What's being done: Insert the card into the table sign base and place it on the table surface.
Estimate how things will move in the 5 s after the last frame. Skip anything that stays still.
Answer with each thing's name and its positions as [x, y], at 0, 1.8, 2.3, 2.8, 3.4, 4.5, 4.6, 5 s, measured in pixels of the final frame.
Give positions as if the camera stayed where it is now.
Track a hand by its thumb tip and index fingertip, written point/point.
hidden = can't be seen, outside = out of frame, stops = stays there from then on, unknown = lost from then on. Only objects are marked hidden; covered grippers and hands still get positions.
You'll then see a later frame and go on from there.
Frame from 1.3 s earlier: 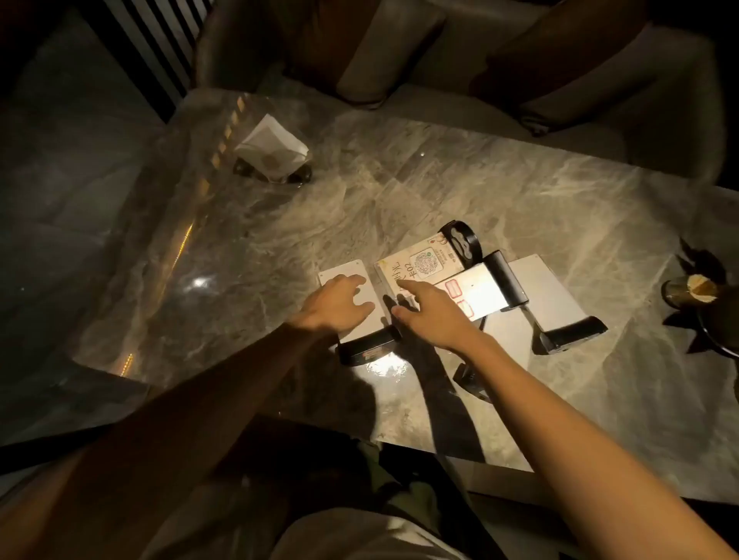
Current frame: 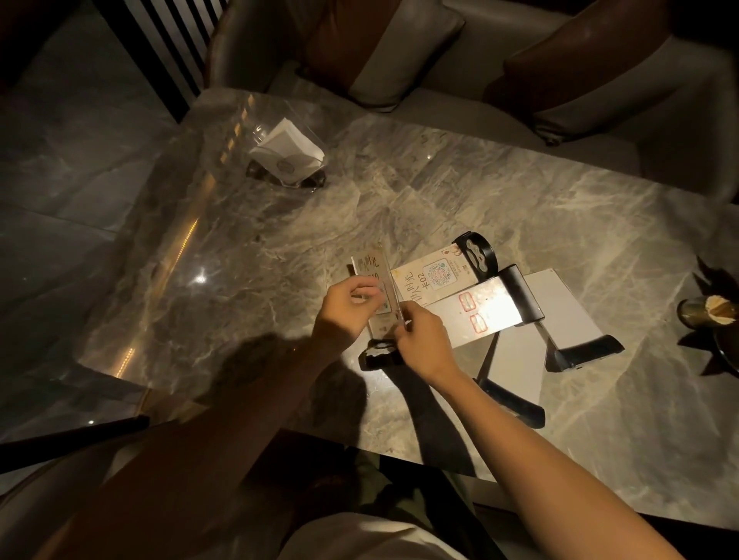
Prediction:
acrylic table sign with black base: [376, 309] [340, 297] stops
acrylic table sign with black base: [487, 307] [486, 307] [489, 307] [505, 295] [490, 306] [450, 323] stops
right hand: [396, 325]/[391, 316] [500, 340]/[494, 323] [490, 351]/[489, 310] [519, 338]/[516, 308] [521, 310]/[515, 305] [568, 308]/[580, 283] [586, 309]/[605, 280] [589, 321]/[609, 294]

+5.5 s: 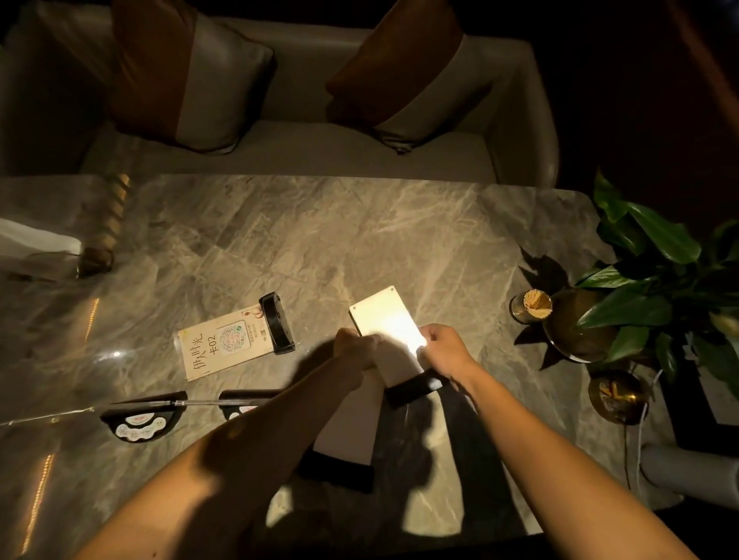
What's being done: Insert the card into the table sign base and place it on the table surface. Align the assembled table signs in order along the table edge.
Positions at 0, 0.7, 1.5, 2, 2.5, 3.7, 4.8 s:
acrylic table sign with black base: [393, 343] [398, 279] [407, 306] stops
acrylic table sign with black base: [349, 430] [349, 430] [350, 425] [349, 420] [359, 384] [315, 416] [315, 416]
left hand: [377, 336]/[368, 336] [394, 298]/[382, 299] [371, 382]/[356, 359] [349, 412]/[332, 389] [361, 386]/[347, 346] [238, 289]/[243, 270] [216, 330]/[199, 323]
right hand: [429, 355]/[417, 353] [385, 322]/[403, 293] [409, 359]/[412, 358] [372, 426]/[372, 430] [389, 399]/[382, 396] [266, 366]/[261, 368] [270, 319]/[263, 293]

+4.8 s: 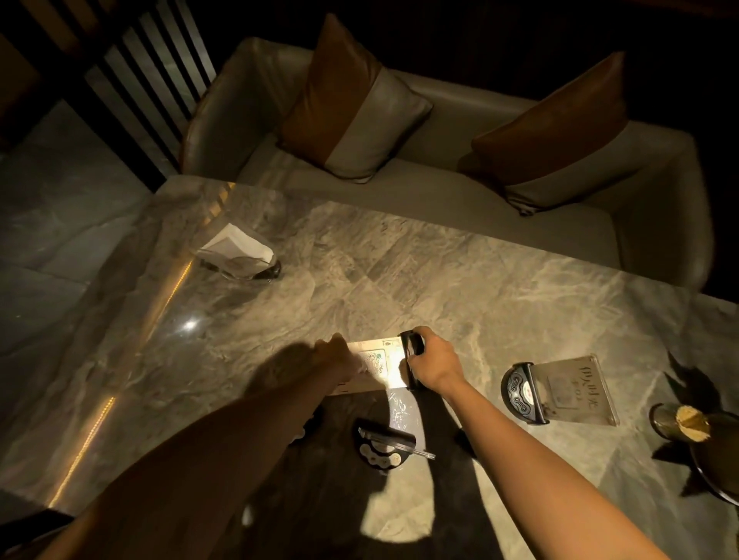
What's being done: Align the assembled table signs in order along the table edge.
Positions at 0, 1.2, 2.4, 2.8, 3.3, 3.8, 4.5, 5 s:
acrylic table sign with black base: [560, 390] [560, 390] [558, 393] [548, 387] [567, 412] [567, 415] outside outside
acrylic table sign with black base: [509, 498] [509, 498] [531, 507] [545, 495] [528, 479] [518, 463] [667, 321] [726, 292]
acrylic table sign with black base: [379, 364] [416, 362] stops
left hand: [360, 358]/[342, 345] [419, 352]/[426, 341] [560, 474]/[522, 471] [569, 473]/[539, 462] [543, 455]/[559, 456] [521, 442]/[532, 446] [706, 299]/[718, 280] outside
right hand: [420, 365]/[412, 336] [439, 354]/[435, 355] [617, 415]/[632, 393] [602, 410]/[599, 409] [638, 432]/[621, 424] [638, 431]/[619, 418] outside outside

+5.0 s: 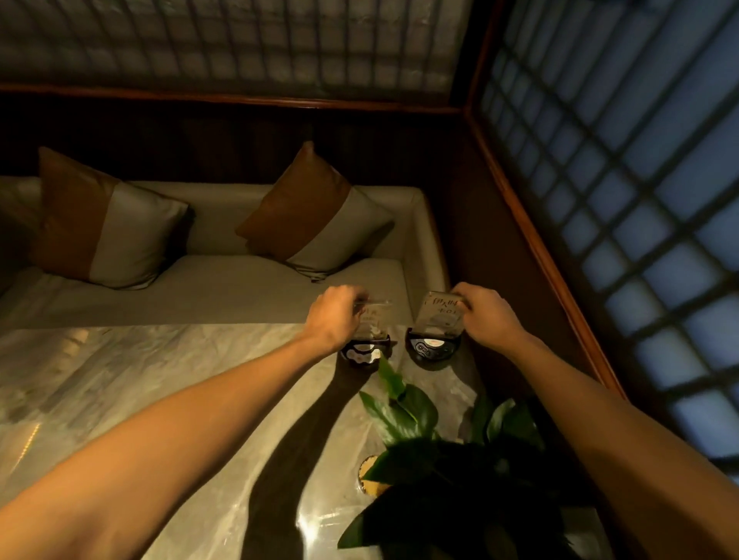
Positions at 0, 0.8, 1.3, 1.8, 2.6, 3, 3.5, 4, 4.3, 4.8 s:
acrylic table sign with black base: outside outside outside outside outside [1, 533] [200, 356] [268, 325] stops
acrylic table sign with black base: [368, 331] [394, 325] [388, 325] stops
acrylic table sign with black base: [27, 517] [27, 517] [27, 517] [27, 517] [18, 518] [140, 433] [279, 326] [322, 315] [327, 320] [328, 320]
left hand: [355, 312]/[367, 298] [390, 304]/[398, 292] [304, 326]/[302, 308] outside outside outside [180, 329]/[186, 321] [253, 299]/[257, 292] [252, 298]/[256, 291] [241, 305]/[244, 284]
right hand: [461, 303]/[450, 301] [469, 310]/[459, 306] [427, 292]/[424, 267] [112, 412]/[127, 361] outside [122, 407]/[121, 401] [285, 303]/[282, 297] [331, 292]/[329, 288] [340, 297]/[335, 292] [339, 301]/[339, 281]

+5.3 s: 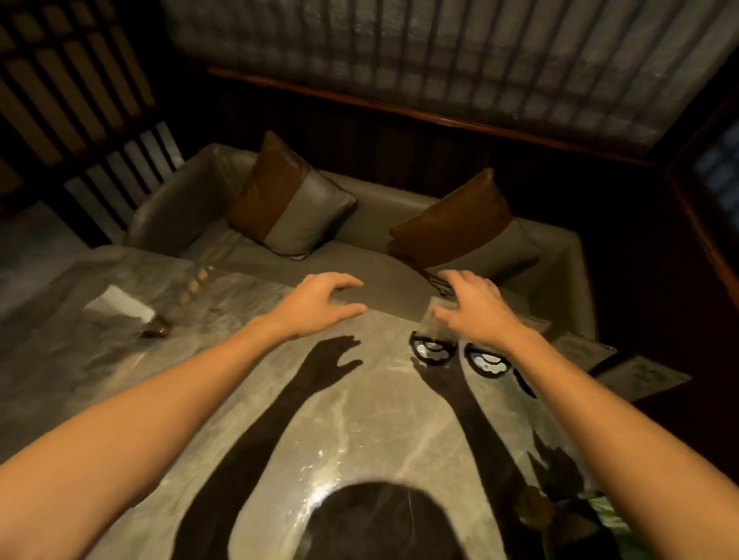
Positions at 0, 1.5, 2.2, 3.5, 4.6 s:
acrylic table sign with black base: hidden [203, 416] [370, 323] [363, 313] [363, 313]
acrylic table sign with black base: [568, 358] [568, 358] [568, 358] [568, 358] [588, 369]
left hand: [359, 308]/[355, 284] [168, 380]/[173, 373] [367, 297]/[368, 292] [598, 335]/[594, 301] [608, 350]/[610, 345]
right hand: [421, 309]/[433, 272] [201, 378]/[191, 376] [402, 308]/[395, 306] [654, 321]/[670, 286] [668, 376]/[655, 364]

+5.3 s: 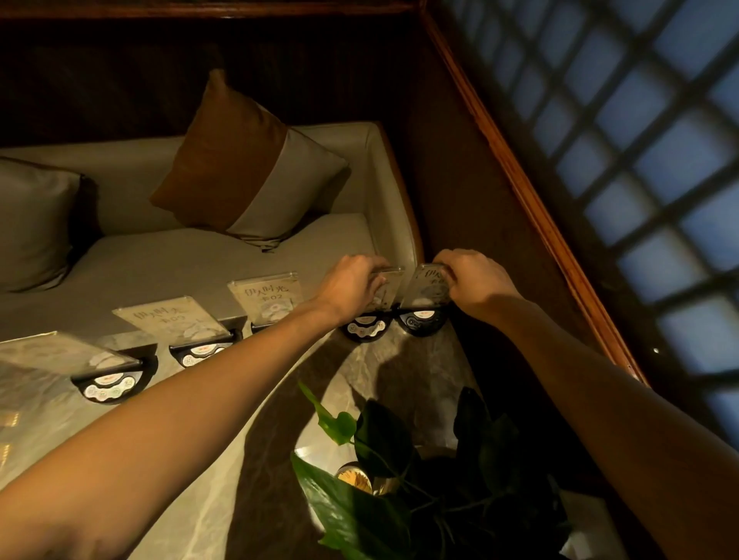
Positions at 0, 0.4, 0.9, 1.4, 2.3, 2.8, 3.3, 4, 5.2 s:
acrylic table sign with black base: [81, 361] [81, 361] [81, 361] [81, 361] [81, 361] [81, 361] [81, 361] [81, 361] [123, 345]
acrylic table sign with black base: [182, 329] [182, 329] [182, 329] [186, 335] [217, 324] [209, 331] [209, 331] [206, 324] [171, 340]
acrylic table sign with black base: [425, 299] [425, 298] [441, 286] stops
acrylic table sign with black base: [373, 305] [373, 304] [349, 306] stops
acrylic table sign with black base: [268, 300] [268, 300] [268, 300] [262, 316] [282, 313] [282, 311] [282, 312] [261, 314] [261, 314]
left hand: [383, 278]/[390, 268] [382, 286]/[384, 250] [264, 295]/[244, 232] [161, 315]/[180, 295] [203, 298]/[224, 280] [259, 278]/[264, 271] [263, 286]/[266, 276] [187, 298]/[190, 290] [29, 336]/[35, 331]
right hand: [447, 274]/[436, 267] [439, 277]/[433, 253] [311, 281]/[304, 215] [267, 302]/[241, 283] [292, 293]/[274, 281] [307, 281]/[300, 281] [310, 282]/[299, 279] [219, 292]/[216, 294] [80, 313]/[86, 310]

